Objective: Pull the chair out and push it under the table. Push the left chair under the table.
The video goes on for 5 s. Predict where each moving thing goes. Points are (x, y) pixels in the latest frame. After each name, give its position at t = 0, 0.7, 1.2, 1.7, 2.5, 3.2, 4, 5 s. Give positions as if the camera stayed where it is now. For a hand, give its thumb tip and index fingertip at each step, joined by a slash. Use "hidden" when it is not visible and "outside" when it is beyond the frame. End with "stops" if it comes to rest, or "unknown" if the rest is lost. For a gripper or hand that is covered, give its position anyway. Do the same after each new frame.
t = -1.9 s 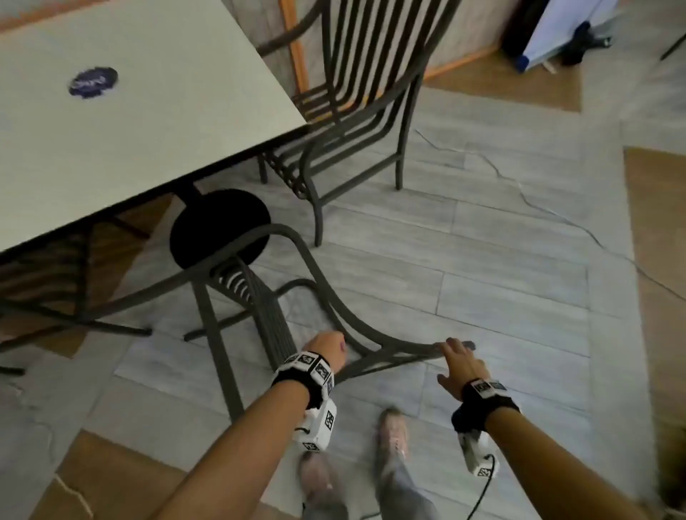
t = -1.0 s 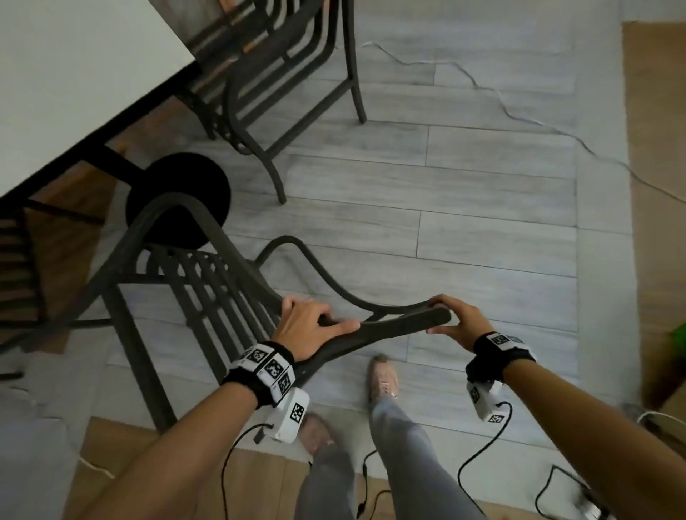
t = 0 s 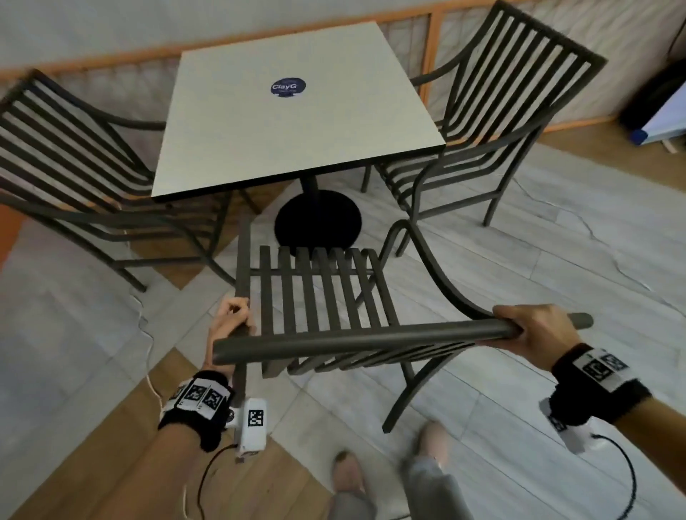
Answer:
dark slatted metal armchair: (338, 322) (322, 331) (318, 322) (312, 264) stops
dark slatted metal armchair: (113, 193) (113, 193) (113, 193) (113, 193) (113, 193) (124, 198) (135, 192) (109, 171)
left hand: (245, 310)/(249, 313) (188, 401)/(199, 382) (193, 390)/(208, 367) (200, 288)/(210, 281) (163, 256)/(164, 250) (43, 206)/(46, 197) (69, 209)/(76, 200) (94, 195)/(94, 181)
right hand: (481, 343)/(499, 330) (405, 371)/(395, 362) (396, 355)/(392, 355) (366, 267)/(371, 270) (242, 223)/(250, 218) (97, 224)/(98, 211) (161, 209)/(164, 199) (113, 181)/(110, 177)

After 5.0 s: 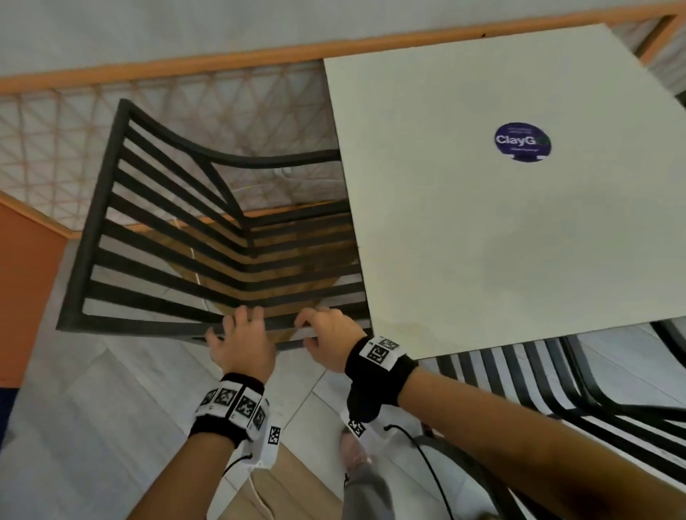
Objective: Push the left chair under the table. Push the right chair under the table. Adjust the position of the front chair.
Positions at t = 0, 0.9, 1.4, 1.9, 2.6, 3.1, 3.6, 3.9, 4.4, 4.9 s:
dark slatted metal armchair: (552, 413) (552, 413) (552, 413) (552, 413) (552, 413) (552, 413) (552, 413) (552, 413) (551, 380) (558, 386)
dark slatted metal armchair: (230, 252) hidden hidden hidden hidden hidden hidden (197, 259) stops
dark slatted metal armchair: outside outside outside outside (680, 184) outside outside outside stops
left hand: (266, 346)/(258, 316) outside outside outside outside outside outside outside outside outside
right hand: (311, 340)/(300, 326) outside outside outside outside outside outside outside outside outside

